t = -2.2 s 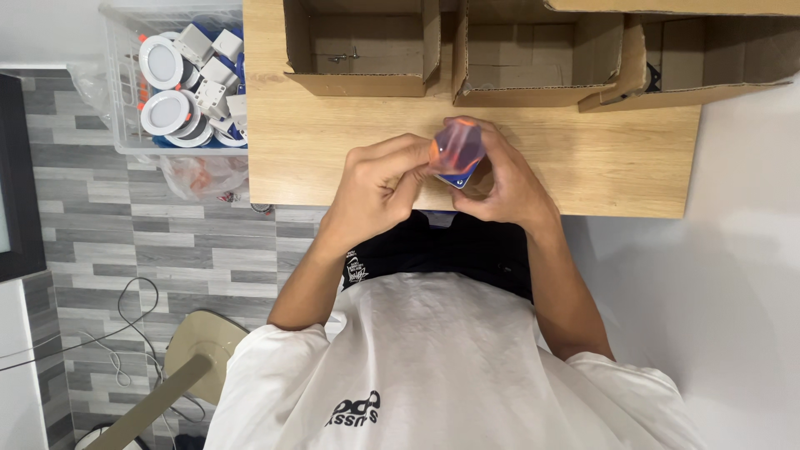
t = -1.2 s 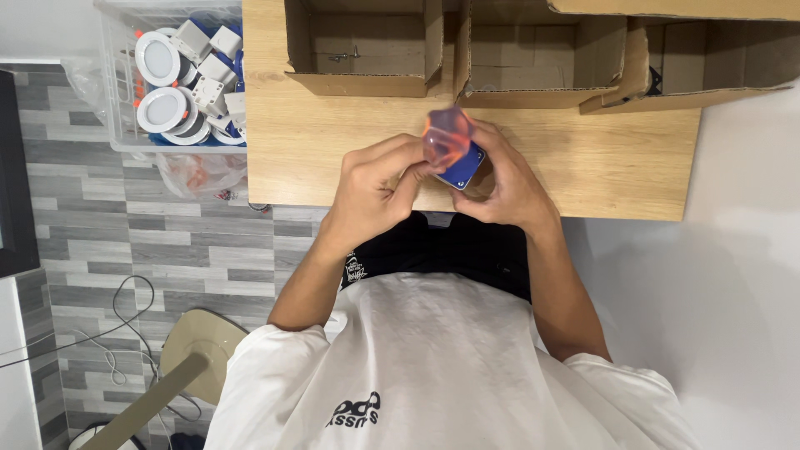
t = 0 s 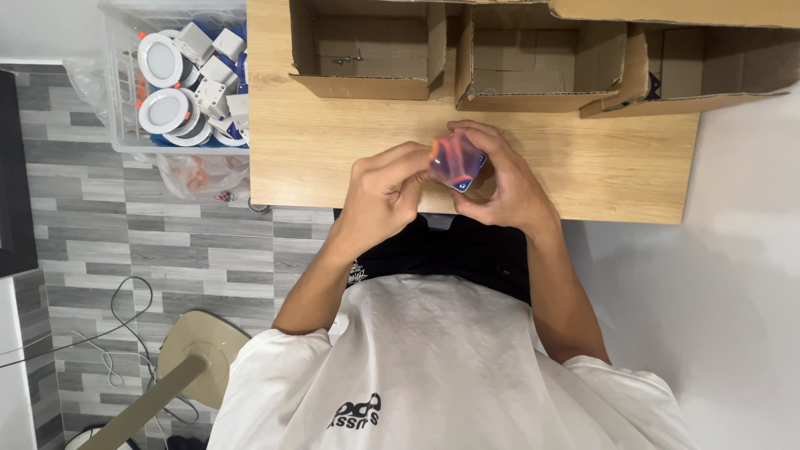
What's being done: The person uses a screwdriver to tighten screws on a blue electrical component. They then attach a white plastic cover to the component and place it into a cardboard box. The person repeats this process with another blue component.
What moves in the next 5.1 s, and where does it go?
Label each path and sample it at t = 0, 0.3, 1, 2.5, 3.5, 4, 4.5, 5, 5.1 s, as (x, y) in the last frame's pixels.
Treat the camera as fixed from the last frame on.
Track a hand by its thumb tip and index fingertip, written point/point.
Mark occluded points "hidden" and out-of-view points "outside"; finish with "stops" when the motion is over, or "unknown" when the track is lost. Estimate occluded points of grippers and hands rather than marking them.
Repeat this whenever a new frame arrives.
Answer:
assembled blue and white socket: (465, 179) (466, 173) (470, 166) (484, 210) (472, 218) (474, 208) (482, 216) stops
left hand: (435, 162)/(448, 168) (437, 164)/(452, 169) (439, 166)/(457, 173) (408, 146)/(424, 145) (459, 233)/(465, 179) (466, 248)/(462, 185) (466, 265)/(455, 173) (469, 258)/(465, 192) (469, 260)/(459, 178)
right hand: (448, 193)/(457, 130) (449, 192)/(457, 133) (452, 190)/(458, 131) (471, 233)/(499, 186) (468, 242)/(497, 204) (477, 254)/(501, 174) (489, 250)/(509, 183) (484, 240)/(498, 182) (484, 245)/(504, 186)

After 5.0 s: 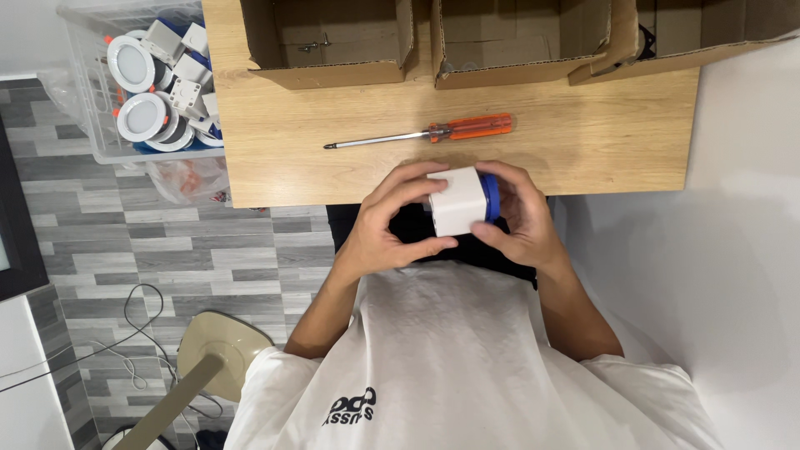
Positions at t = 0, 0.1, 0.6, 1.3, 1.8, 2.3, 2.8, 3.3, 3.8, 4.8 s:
assembled blue and white socket: (462, 200) (466, 201) (460, 203) (464, 198) (461, 203) (459, 205) (449, 209) (431, 213) (118, 151) (157, 51)
left hand: (457, 248)/(447, 179) (457, 250)/(439, 164) (455, 240)/(443, 172) (451, 236)/(433, 168) (447, 233)/(440, 163) (447, 251)/(433, 163) (431, 230)/(434, 163) (411, 233)/(423, 182) (113, 185)/(84, 129) (103, 64)/(112, 54)
right hand: (474, 225)/(485, 162) (475, 231)/(492, 166) (468, 249)/(482, 159) (467, 238)/(482, 161) (455, 238)/(475, 175) (461, 236)/(481, 165) (449, 245)/(470, 186) (444, 254)/(455, 189) (483, 178)/(501, 139) (481, 171)/(492, 140)

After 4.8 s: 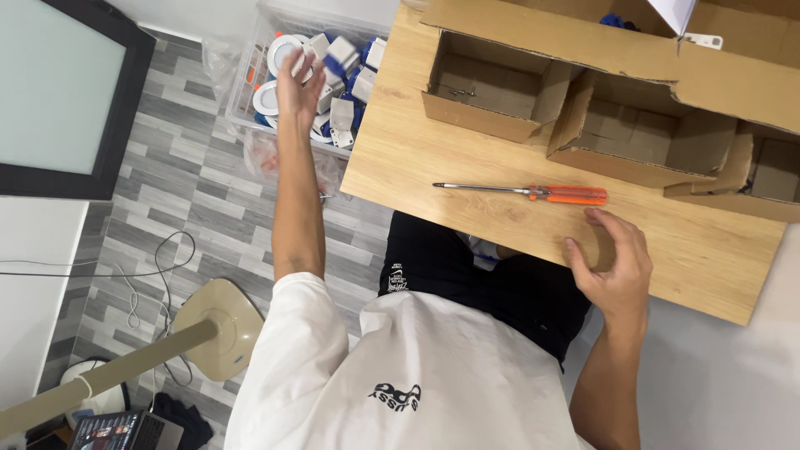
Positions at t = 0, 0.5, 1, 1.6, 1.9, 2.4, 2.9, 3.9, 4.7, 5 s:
blue socket component with black terminals: (615, 22) (615, 22) (615, 22) (615, 22) (615, 22) outside outside (567, 249) stops
black rubber gasket: (759, 181) (759, 181) (759, 181) (759, 181) (759, 181) (759, 181) (759, 181) hidden (764, 158) outside
right hand: (572, 237)/(594, 213) (569, 238)/(588, 219) (574, 239)/(586, 226) (574, 238)/(585, 228) (578, 239)/(586, 230) (584, 237)/(588, 232) (596, 249)/(605, 235) (734, 184)/(743, 158) (766, 153)/(769, 146) outside

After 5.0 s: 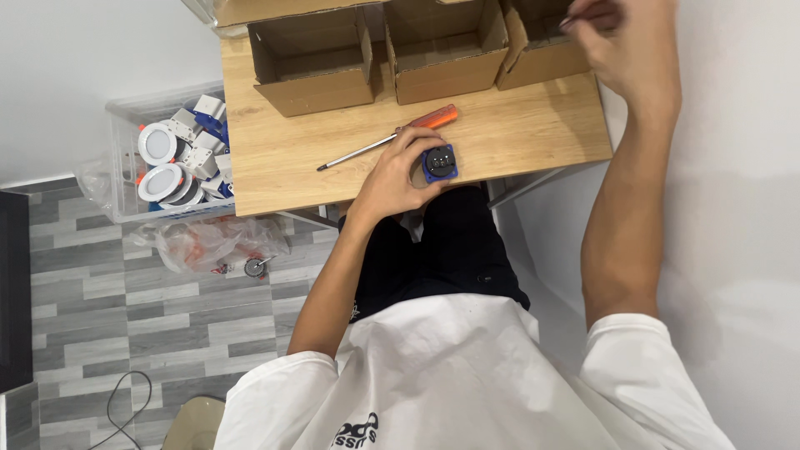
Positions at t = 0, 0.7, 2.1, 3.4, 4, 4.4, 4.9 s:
black rubber gasket: (585, 18) (480, 110) (442, 150) (442, 156) stops
left hand: (447, 182)/(445, 145) (445, 187)/(445, 133) (430, 157)/(434, 154) (432, 167)/(434, 162) (439, 174)/(428, 153) (437, 170)/(427, 148) (440, 172)/(431, 146)
right hand: (574, 20)/(570, 16) (485, 108)/(497, 98) (457, 150)/(454, 146) (455, 156)/(453, 149) (459, 158)/(452, 155) stops

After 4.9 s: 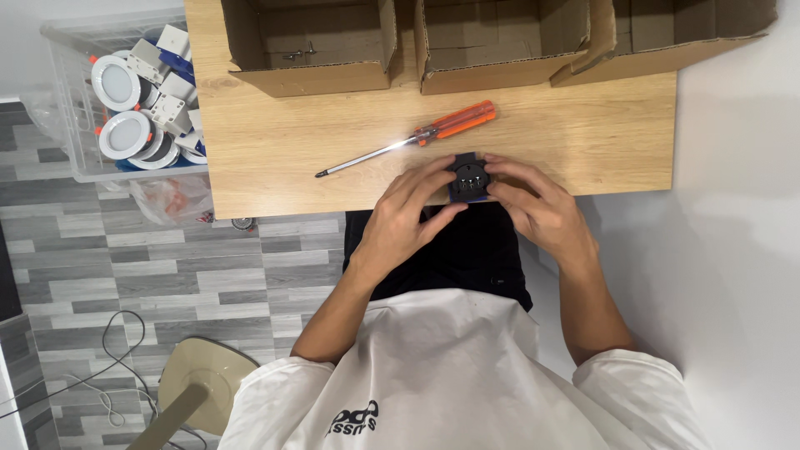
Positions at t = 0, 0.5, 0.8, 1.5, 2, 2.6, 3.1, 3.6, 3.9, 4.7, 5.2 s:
blue socket component with black terminals: (470, 177) (470, 179) (471, 179) (470, 178) (469, 186) (466, 189) (468, 207) (463, 192) (454, 184) stops
black rubber gasket: (470, 180) (470, 180) (471, 182) (470, 182) (469, 190) (466, 194) (467, 213) (464, 196) (456, 187) stops
left hand: (466, 204)/(459, 172) (468, 205)/(455, 177) (462, 204)/(464, 194) (465, 207)/(463, 199) (466, 211)/(448, 197) (462, 212)/(450, 196) (449, 206)/(453, 185) (448, 189)/(438, 185) (438, 182)/(423, 187) (444, 196)/(427, 195) (442, 196)/(424, 198)
right hand: (491, 188)/(483, 185) (492, 189)/(486, 186) (493, 188)/(485, 187) (500, 191)/(485, 192) (493, 167)/(483, 156) (485, 176)/(479, 168) (491, 197)/(485, 189) (487, 183)/(477, 163) outside outside outside

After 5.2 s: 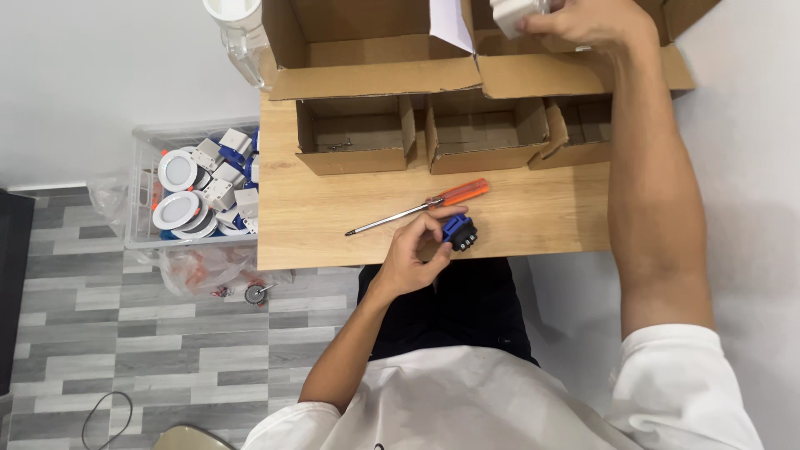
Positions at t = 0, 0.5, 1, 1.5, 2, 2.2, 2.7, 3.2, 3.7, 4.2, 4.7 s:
blue socket component with black terminals: (459, 231) (424, 245) (423, 246) (455, 241) stops
black rubber gasket: (461, 234) (426, 246) hidden hidden hidden hidden hidden hidden hidden hidden hidden
white plastic cover: (519, 14) (512, 191) (453, 243) (465, 243) (464, 242) (463, 242) (462, 242) (462, 244) stops
small open cardboard box: (486, 132) (486, 132) (486, 132) (486, 132) (486, 132) (486, 132) (486, 132) (486, 132) (486, 132) (489, 143) (493, 156)
left hand: (449, 244)/(435, 244) (412, 256)/(405, 221) (435, 269)/(416, 228) (469, 260)/(460, 228) (467, 260)/(463, 230) (471, 262)/(465, 230) (469, 254)/(464, 232) (471, 255)/(463, 235) (469, 184)/(468, 164) (462, 195)/(459, 193) (455, 200)/(444, 203)
right hand: (525, 29)/(542, 35) (508, 229)/(523, 146) (452, 266)/(455, 222) (452, 265)/(458, 217) (454, 263)/(460, 216) (454, 264)/(460, 216) (454, 262)/(459, 216) (456, 260)/(458, 215) (454, 267)/(463, 219) (453, 268)/(463, 218) (476, 187)/(468, 173)

